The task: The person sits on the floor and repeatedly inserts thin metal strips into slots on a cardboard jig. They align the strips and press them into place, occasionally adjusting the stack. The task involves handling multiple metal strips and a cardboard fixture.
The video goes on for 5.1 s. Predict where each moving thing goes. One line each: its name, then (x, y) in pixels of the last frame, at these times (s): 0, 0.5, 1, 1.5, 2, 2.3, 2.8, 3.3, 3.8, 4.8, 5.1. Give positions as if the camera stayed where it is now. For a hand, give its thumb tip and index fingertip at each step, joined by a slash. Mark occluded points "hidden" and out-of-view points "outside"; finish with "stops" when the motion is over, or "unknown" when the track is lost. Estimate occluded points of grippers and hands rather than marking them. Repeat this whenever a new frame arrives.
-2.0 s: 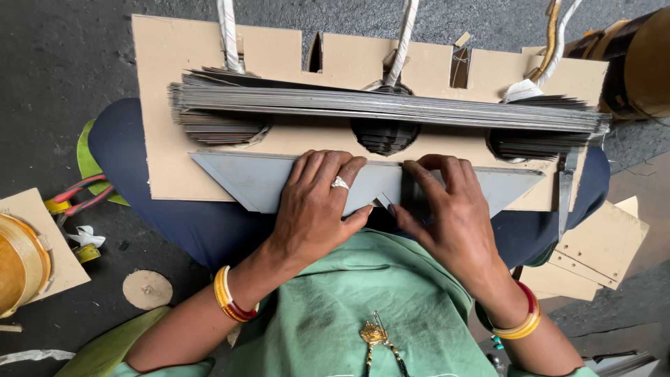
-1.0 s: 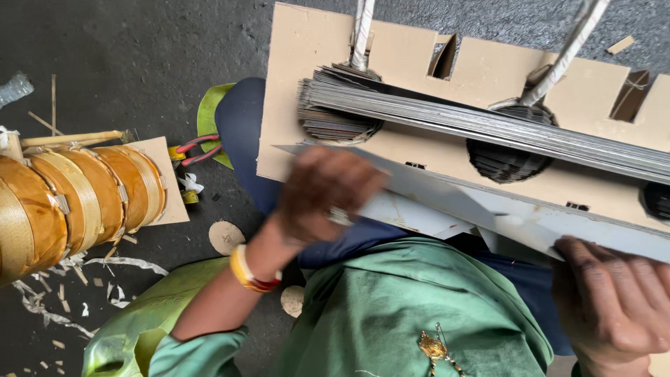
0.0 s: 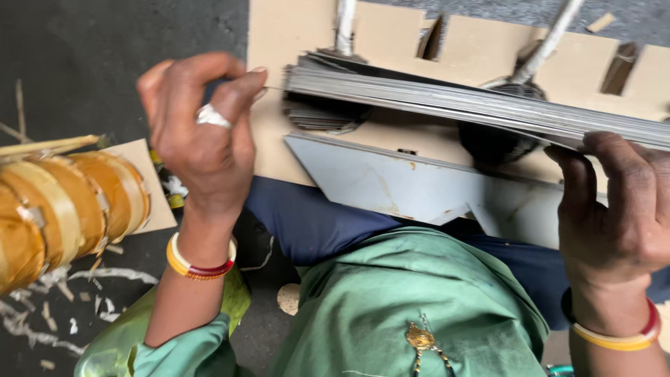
thin grey notched metal strip: (482, 124) (506, 130) (500, 128) (504, 129) hidden hidden hidden hidden hidden hidden hidden
thin grey notched metal strip: (466, 190) (466, 190) (466, 190) (466, 190) (466, 190) (471, 189) (459, 205) (551, 183) (575, 158) (593, 161) (584, 153)
left hand: (250, 89)/(258, 84) (365, 102)/(365, 100) (382, 98)/(389, 114) (389, 108)/(400, 114) (431, 163)/(421, 149) (445, 222)/(449, 166) (427, 203)/(441, 203) (494, 184)/(515, 170) (550, 160)/(582, 145) (555, 163)/(616, 141) (565, 133)/(604, 132)
right hand: (574, 166)/(576, 155) (605, 162)/(618, 154) (610, 164)/(613, 152) (615, 156)/(621, 153) (529, 200)/(575, 163) (477, 228)/(514, 176) (520, 222)/(551, 217) outside outside outside outside

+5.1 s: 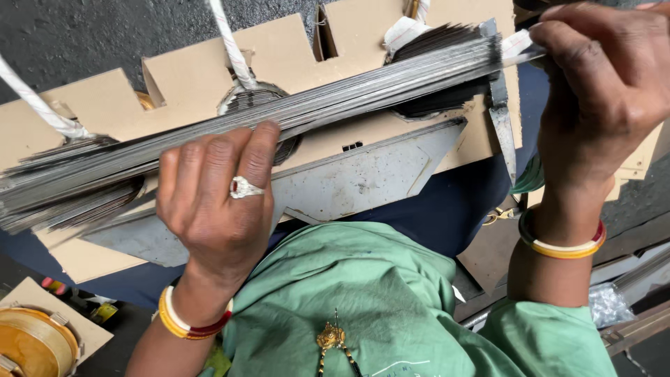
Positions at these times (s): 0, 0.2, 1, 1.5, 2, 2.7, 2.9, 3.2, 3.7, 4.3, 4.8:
thin grey notched metal strip: (304, 128) (279, 133) (259, 133) (264, 128) (263, 128) hidden hidden hidden hidden hidden hidden
thin grey notched metal strip: (288, 191) (288, 191) (288, 191) (288, 191) (288, 191) (288, 191) (288, 191) (289, 187) (294, 196) (284, 198) (202, 165)
left hand: (258, 127)/(273, 115) (230, 136)/(232, 137) (169, 150)/(152, 160) (148, 153)/(150, 172) (137, 152)/(150, 175) (193, 176)/(184, 163) (291, 232)/(251, 176) (286, 220)/(251, 178) (282, 230)/(250, 191) (166, 242)/(153, 220) outside
right hand: (575, 63)/(560, 23) (536, 67)/(518, 36) (472, 71)/(469, 67) (449, 75)/(450, 75) (437, 81)/(446, 86) (395, 127)/(389, 107) (318, 216)/(314, 157) (310, 210)/(310, 158) (318, 224)/(331, 172) (365, 185)/(365, 181) (334, 145)/(313, 138)

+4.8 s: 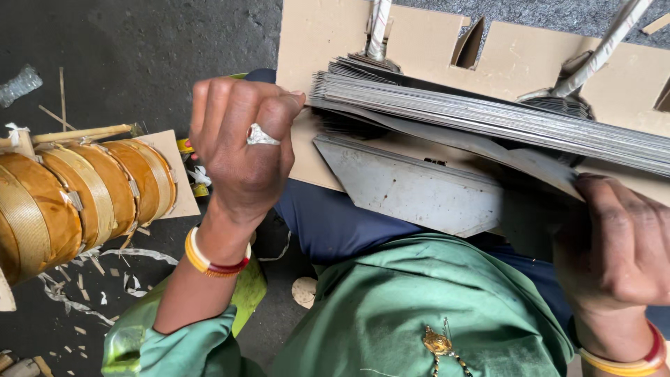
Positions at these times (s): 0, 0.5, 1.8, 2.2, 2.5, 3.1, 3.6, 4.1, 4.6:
thin grey notched metal strip: (502, 155) (534, 154) (551, 151) (553, 149) (552, 146) (540, 143) (534, 143) (541, 147) hidden
left hand: (299, 86)/(292, 102) (308, 112)/(306, 114) (528, 133)/(536, 142) (528, 137)/(531, 145) (521, 147)/(527, 138) (422, 111)/(424, 125) (435, 120)/(437, 126) (432, 119)/(423, 134) (475, 237)/(493, 180)
right hand: (611, 201)/(594, 184) (643, 185)/outside (651, 175)/(665, 190) (644, 171)/(659, 188) (639, 157)/(656, 175) (664, 170)/(665, 183) outside (661, 172)/(656, 168) (510, 244)/(550, 197)

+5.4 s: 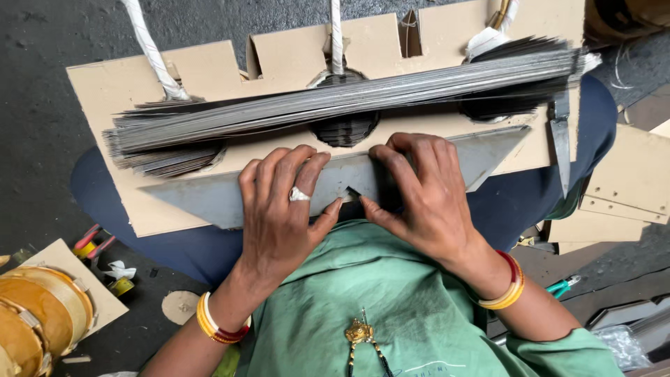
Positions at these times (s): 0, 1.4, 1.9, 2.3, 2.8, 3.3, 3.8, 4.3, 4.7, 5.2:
thin grey notched metal strip: (348, 173) (356, 187) (364, 188) (380, 131) (384, 128) (388, 117) (371, 118) (353, 118) stops
left hand: (340, 201)/(324, 156) (337, 215)/(315, 180) (320, 198)/(328, 187) (346, 164)/(356, 128) (355, 138)/(371, 114) (349, 126)/(378, 98) (334, 119)/(341, 116) (326, 114)/(325, 117) (312, 113)/(320, 111) (314, 111)/(318, 113)
right hand: (365, 203)/(378, 148) (373, 213)/(387, 166) (483, 173)/(469, 164) (619, 86)/(598, 91) (627, 87)/(612, 83) (638, 85)/(626, 72) (613, 98)/(608, 79) (592, 92)/(588, 82) (591, 90)/(589, 79) (578, 94)/(578, 83)

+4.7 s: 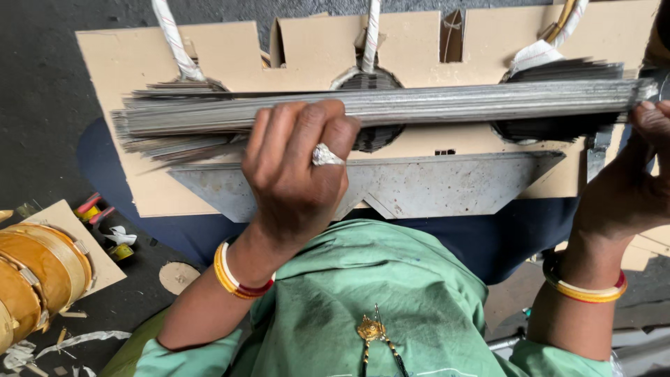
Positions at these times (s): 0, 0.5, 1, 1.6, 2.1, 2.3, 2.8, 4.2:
thin grey notched metal strip: (377, 124) (376, 122) (370, 120) (367, 120) (363, 119) hidden hidden hidden
thin grey notched metal strip: (365, 181) (365, 181) (365, 181) (365, 181) (365, 181) (365, 181) (364, 179) (325, 128)
left hand: (334, 120)/(343, 122) (335, 116)/(340, 121) (264, 120)/(260, 129) (241, 116)/(246, 135) (245, 124)/(254, 136) (274, 138)/(265, 136) (352, 208)/(337, 162) (99, 129)/(80, 138)
right hand: (635, 124)/(636, 113) (620, 127)/(624, 116) (494, 110)/(453, 76) (479, 107)/(398, 99) (442, 105)/(392, 99) (477, 103)/(414, 104) (387, 211)/(400, 157) (426, 149)/(417, 134)

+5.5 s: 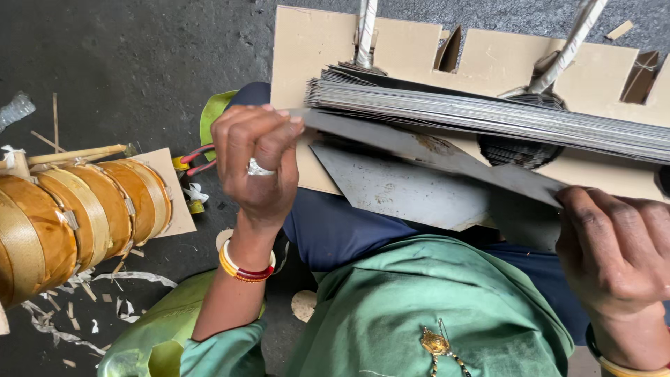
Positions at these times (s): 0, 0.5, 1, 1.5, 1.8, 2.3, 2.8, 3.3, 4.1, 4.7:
thin grey notched metal strip: (482, 171) (501, 157) (488, 147) (474, 140) (507, 141) (523, 148) (522, 145) (519, 142) (523, 141) hidden
left hand: (300, 118)/(296, 124) (325, 116)/(304, 108) (325, 116)/(307, 105) (325, 117)/(303, 111) (333, 112)/(305, 112) (349, 115)/(331, 117) (356, 113)/(342, 124) (363, 115)/(361, 124) (386, 133)/(380, 127) (465, 228)/(468, 174)
right hand: (588, 203)/(576, 194) (604, 240)/(607, 226) (590, 219)/(592, 207) (589, 200)/(590, 185) (591, 175)/(605, 164) (631, 183)/(649, 170) (625, 169)/(629, 166) (632, 168)/(636, 162) (634, 166)/(636, 150) (503, 242)/(542, 188)

